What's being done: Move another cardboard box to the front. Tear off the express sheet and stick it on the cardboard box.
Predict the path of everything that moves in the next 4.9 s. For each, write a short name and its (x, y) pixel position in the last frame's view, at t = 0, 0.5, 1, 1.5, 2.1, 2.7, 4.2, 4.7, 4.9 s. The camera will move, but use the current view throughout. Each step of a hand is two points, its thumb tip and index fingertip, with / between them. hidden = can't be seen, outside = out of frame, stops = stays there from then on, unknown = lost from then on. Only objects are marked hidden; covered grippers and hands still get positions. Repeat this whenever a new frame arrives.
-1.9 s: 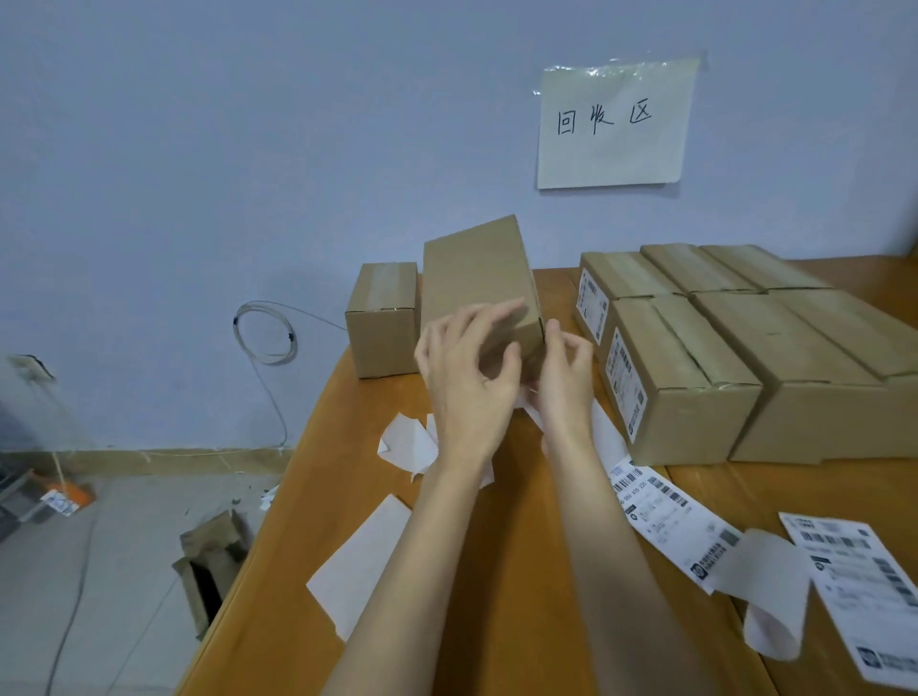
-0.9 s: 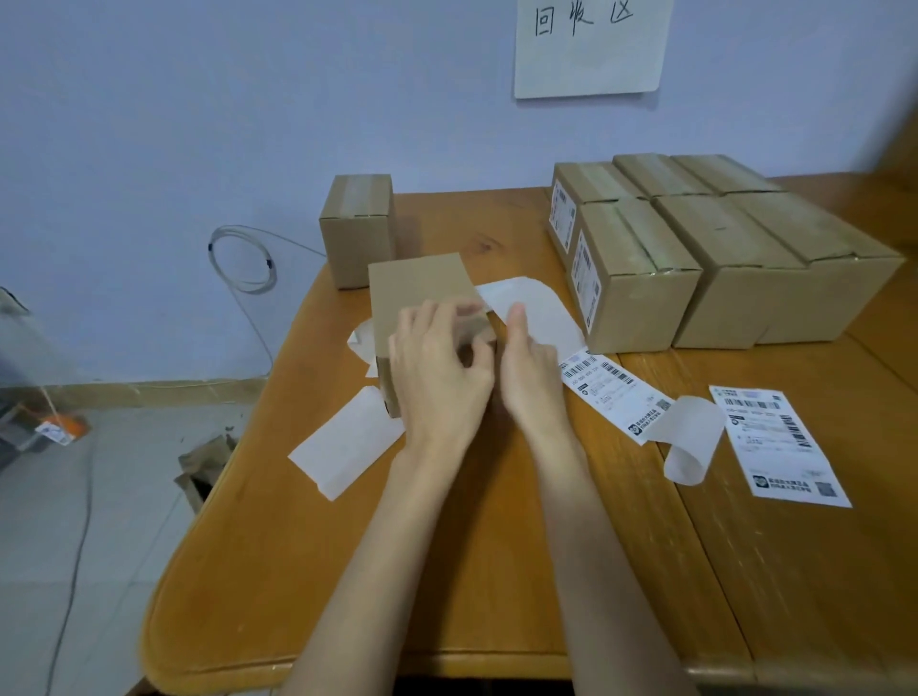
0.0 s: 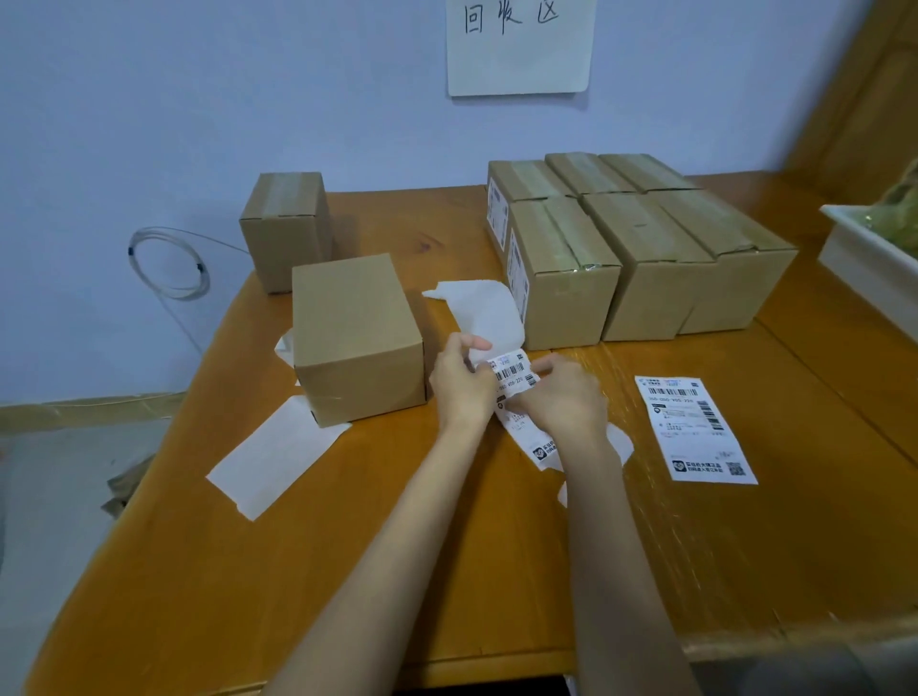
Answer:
printed express label: (522, 405) (510, 409) (516, 416) (516, 377) (579, 275) (564, 280) (469, 285) (350, 268) (327, 276)
long white backing paper strip: (491, 324) (482, 319) (482, 326) (485, 339) (490, 342) (398, 360) stops
left hand: (476, 366)/(489, 347) (484, 354)/(492, 339) (474, 360)/(493, 349) (476, 363)/(488, 363) (487, 373)/(487, 353) (479, 344)/(496, 331) (421, 292)/(448, 292) (324, 262)/(330, 264) (305, 273)/(315, 274)
right hand: (509, 398)/(527, 368) (500, 342)/(494, 363) (511, 360)/(501, 364) (549, 321)/(538, 328) (633, 242)/(642, 249) (630, 246)/(642, 252) (518, 293)/(520, 294) (413, 272)/(407, 273) (390, 279)/(380, 277)

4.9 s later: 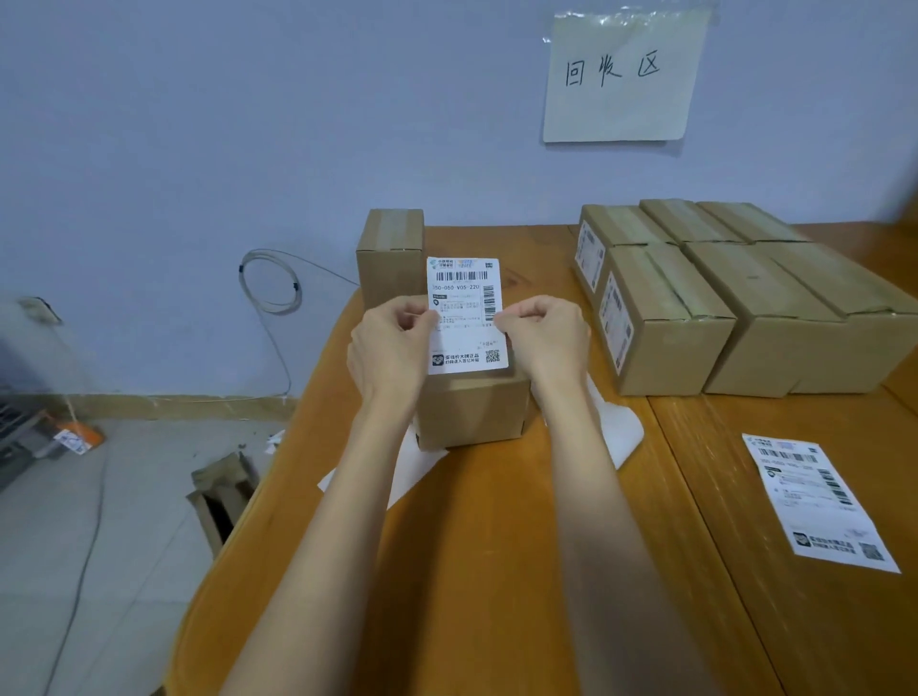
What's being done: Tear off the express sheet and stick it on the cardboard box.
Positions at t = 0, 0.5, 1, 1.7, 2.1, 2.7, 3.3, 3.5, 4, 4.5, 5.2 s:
brown cardboard box: (470, 385) (470, 385) (470, 385) (470, 385) (470, 385) (470, 385) (470, 385) (470, 385) (470, 385) (464, 382) (546, 257)
printed express label: (466, 314) (446, 321) (445, 329) (449, 342) (456, 336) (456, 336) (456, 336) (456, 336) (456, 336) (469, 352) (517, 255)
left hand: (428, 305)/(436, 307) (424, 314)/(397, 275) (423, 325)/(402, 291) (420, 327)/(422, 277) (449, 335)/(437, 298) (445, 322)/(430, 292) (437, 328)/(432, 300) (452, 338)/(438, 313) (434, 344)/(424, 316) (432, 357)/(412, 329) (509, 271)/(512, 277)
right hand: (504, 316)/(496, 315) (503, 320)/(491, 326) (502, 323)/(494, 325) (488, 325)/(499, 277) (453, 319)/(463, 296) (461, 321)/(479, 287) (471, 326)/(488, 301) (473, 341)/(487, 309) (479, 343)/(518, 312) (507, 340)/(510, 377) (513, 258)/(566, 224)

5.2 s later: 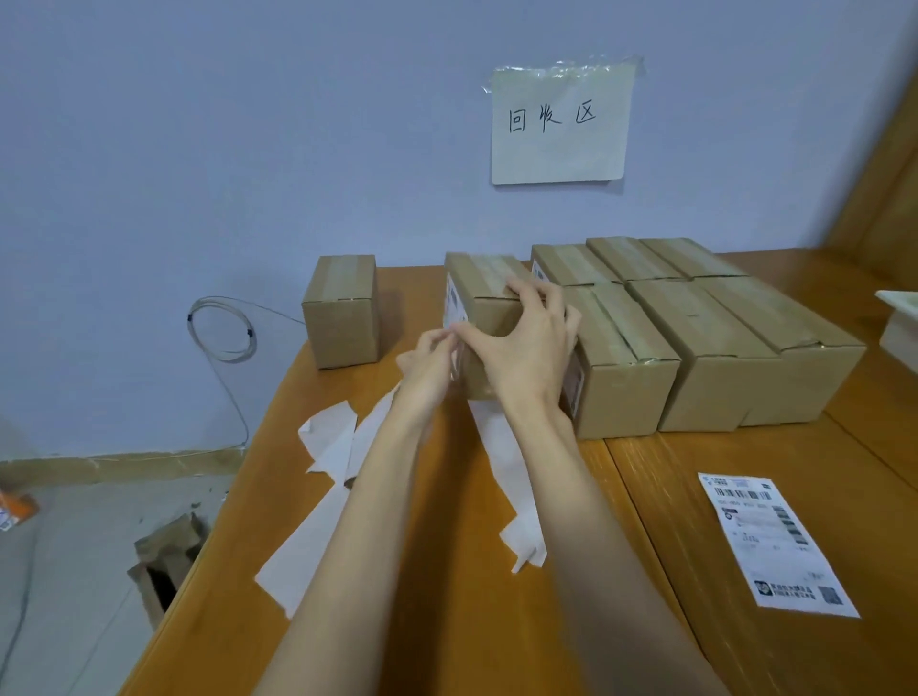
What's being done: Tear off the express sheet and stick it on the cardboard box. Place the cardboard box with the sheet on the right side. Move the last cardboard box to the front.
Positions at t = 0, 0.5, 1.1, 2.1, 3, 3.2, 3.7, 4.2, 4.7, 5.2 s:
brown cardboard box: (491, 309) (509, 289) (519, 305) (519, 315) stops
brown cardboard box: (341, 310) (341, 310) (341, 310) (357, 295) (372, 463) (371, 466) (377, 482) stops
printed express label: (453, 316) (467, 305) (479, 296) (481, 318) (481, 318) (481, 318) hidden hidden hidden hidden
printed express label: (775, 542) (775, 542) (775, 542) (775, 542) (775, 542) (775, 542) (775, 542) (729, 525) (725, 521) (602, 478)
short white backing paper: hidden hidden hidden hidden hidden hidden hidden (751, 532) (747, 528) (621, 488)
left hand: (454, 325)/(458, 328) (464, 297)/(492, 301) (343, 310)/(323, 295) (332, 308)/(340, 284) (381, 527)/(410, 493) (387, 506)/(406, 495) (632, 463)/(641, 445) (743, 501)/(702, 460) (709, 497)/(710, 469) (611, 477)/(605, 460)
right hand: (455, 313)/(507, 276) (473, 316)/(507, 289) (462, 299)/(484, 276) (388, 326)/(406, 321) (415, 474)/(445, 498) (415, 471)/(445, 497) (647, 457)/(631, 445) (755, 523)/(769, 496) (761, 536)/(795, 497) (620, 473)/(623, 470)

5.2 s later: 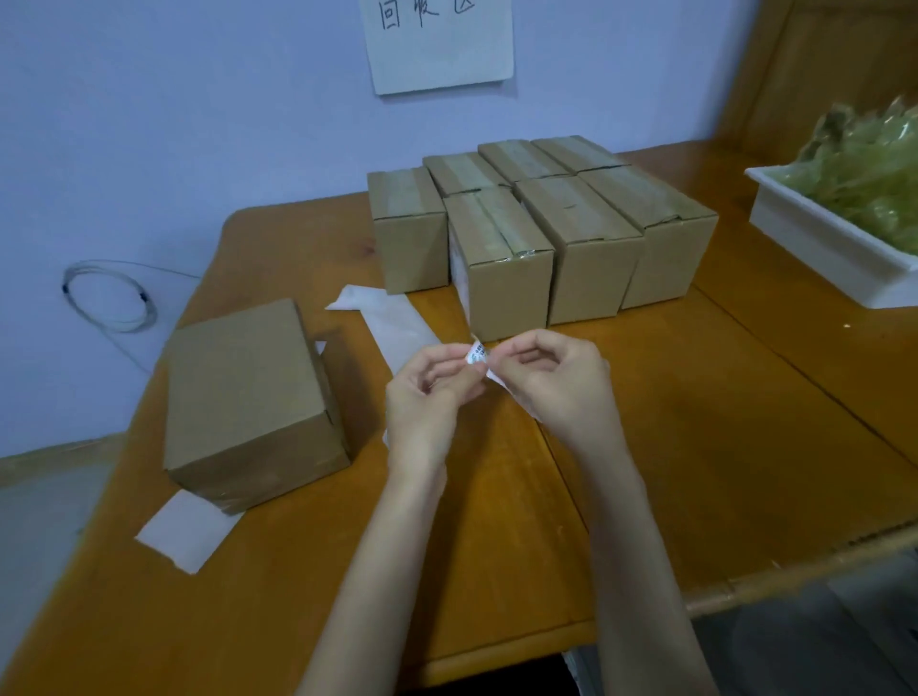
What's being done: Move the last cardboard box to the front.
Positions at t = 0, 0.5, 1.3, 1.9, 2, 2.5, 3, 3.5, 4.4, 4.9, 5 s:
printed express label: (492, 370) (448, 380) (461, 403) (455, 374) (458, 368) (484, 359) (554, 350) (557, 341) (526, 324) (543, 303) (549, 306)
short white backing paper: (492, 370) (443, 382) (454, 405) (437, 375) (442, 375) (453, 394) (483, 397) (502, 377) (472, 391) (466, 392) (458, 389)
left hand: (482, 362)/(477, 348) (423, 377)/(431, 362) (428, 367)/(441, 367) (408, 366)/(422, 374) (413, 369)/(425, 378) (433, 390)/(433, 396) (441, 396)/(441, 386) (441, 344)/(442, 336) (461, 388)/(462, 379) (448, 386)/(461, 362) (422, 368)/(442, 338)
right hand: (490, 357)/(493, 354) (436, 377)/(440, 366) (438, 360)/(442, 366) (472, 346)/(464, 359) (479, 344)/(472, 356) (523, 322)/(512, 326) (608, 324)/(597, 323) (615, 314)/(606, 309) (581, 301)/(575, 294) (615, 285)/(605, 279) (610, 287)/(598, 286)

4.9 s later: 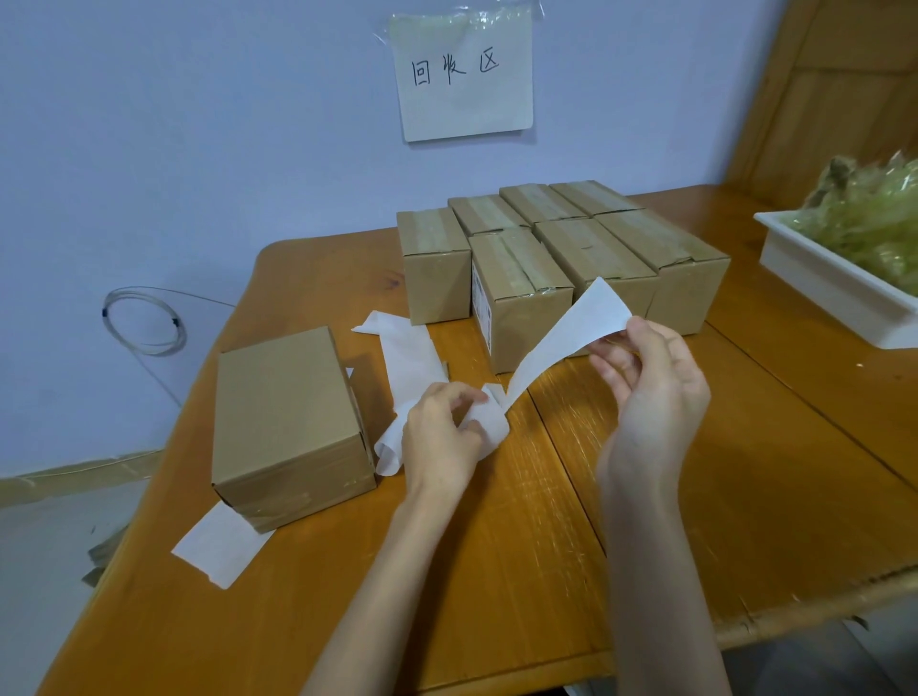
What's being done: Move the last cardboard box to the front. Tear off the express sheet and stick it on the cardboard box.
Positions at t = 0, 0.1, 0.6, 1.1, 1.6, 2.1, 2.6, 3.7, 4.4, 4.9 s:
printed express label: (564, 337) (570, 340) (554, 349) (508, 343) (369, 321) (263, 378) (277, 399) (267, 381) (271, 408) (251, 413)
left hand: (470, 414)/(483, 391) (447, 396)/(466, 368) (527, 369)/(521, 369) (483, 328)/(480, 334) (321, 314)/(327, 314) (209, 356)/(213, 354) (234, 374)/(233, 398) (268, 379)/(254, 344) (252, 415)/(246, 362) (267, 411)/(243, 359)
right hand: (632, 323)/(623, 317) (627, 324)/(617, 323) (584, 334)/(575, 336) (594, 323)/(537, 338) (416, 327)/(438, 328) (296, 355)/(308, 356) (318, 392)/(314, 388) (270, 382)/(255, 353) (306, 368)/(298, 359) (275, 380)/(285, 343)

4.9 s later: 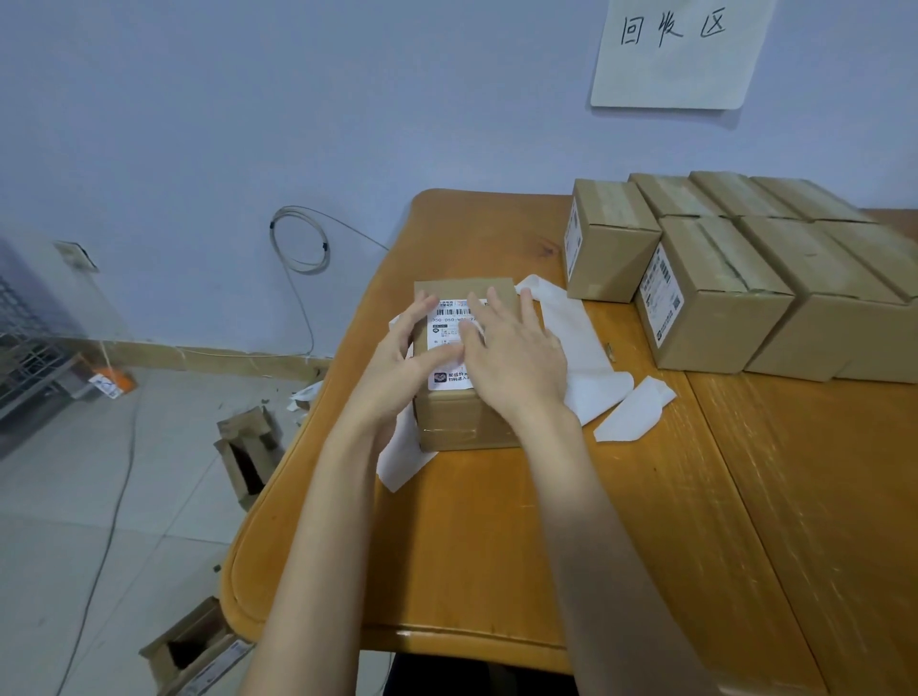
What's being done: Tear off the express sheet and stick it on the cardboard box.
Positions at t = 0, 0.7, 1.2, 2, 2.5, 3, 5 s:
brown cardboard box: (468, 367) (478, 365) (474, 367) (489, 372) (501, 350) (613, 252) (662, 277)
printed express label: (450, 343) (476, 340) (469, 346) (485, 348) (507, 322) hidden hidden
left hand: (461, 346)/(443, 292) (447, 352)/(481, 352) (468, 382)/(464, 351) (475, 383)/(448, 371) (498, 367)/(449, 342) (628, 303)/(616, 229) (599, 304)/(596, 303)
right hand: (468, 318)/(476, 285) (446, 363)/(525, 305) (490, 379)/(512, 312) (520, 358)/(539, 349) (548, 335)/(557, 311) (667, 248)/(648, 272) (620, 314)/(601, 286)

